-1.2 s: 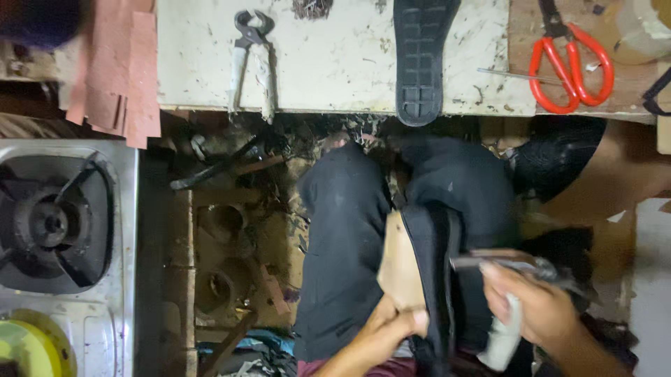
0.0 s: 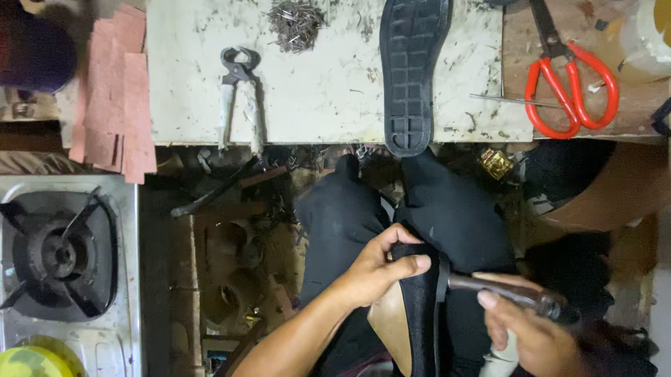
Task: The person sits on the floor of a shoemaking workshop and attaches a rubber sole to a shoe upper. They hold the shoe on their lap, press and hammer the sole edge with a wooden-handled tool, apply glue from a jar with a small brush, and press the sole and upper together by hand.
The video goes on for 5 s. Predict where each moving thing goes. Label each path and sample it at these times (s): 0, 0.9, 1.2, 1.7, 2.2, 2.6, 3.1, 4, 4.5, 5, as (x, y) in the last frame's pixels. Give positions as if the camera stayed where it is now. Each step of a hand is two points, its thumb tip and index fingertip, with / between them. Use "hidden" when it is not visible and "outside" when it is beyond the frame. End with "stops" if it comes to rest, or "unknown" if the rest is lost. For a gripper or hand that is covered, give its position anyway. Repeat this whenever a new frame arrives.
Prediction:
black shoe on wooden last: (414, 306) (418, 350) outside outside outside (400, 302) (409, 291) (408, 294) (436, 319) (424, 318)
cobbler's hammer tool with white-wrapped handle: (514, 297) (540, 362) outside outside outside outside (514, 346) (525, 356) (497, 347) (463, 325)
left hand: (424, 262)/(418, 251) (428, 370)/(421, 312) outside/(426, 368) outside outside/(373, 370) (386, 316)/(415, 300) (401, 304)/(405, 276) (397, 306)/(404, 282) (401, 353)/(403, 298) (383, 376)/(370, 318)
right hand: (483, 299)/(474, 284) (497, 355)/(491, 319) outside/(485, 373) outside outside/(501, 372) outside/(465, 327) (476, 345)/(469, 325) (482, 357)/(478, 339) outside/(480, 358) (454, 353)/(454, 308)

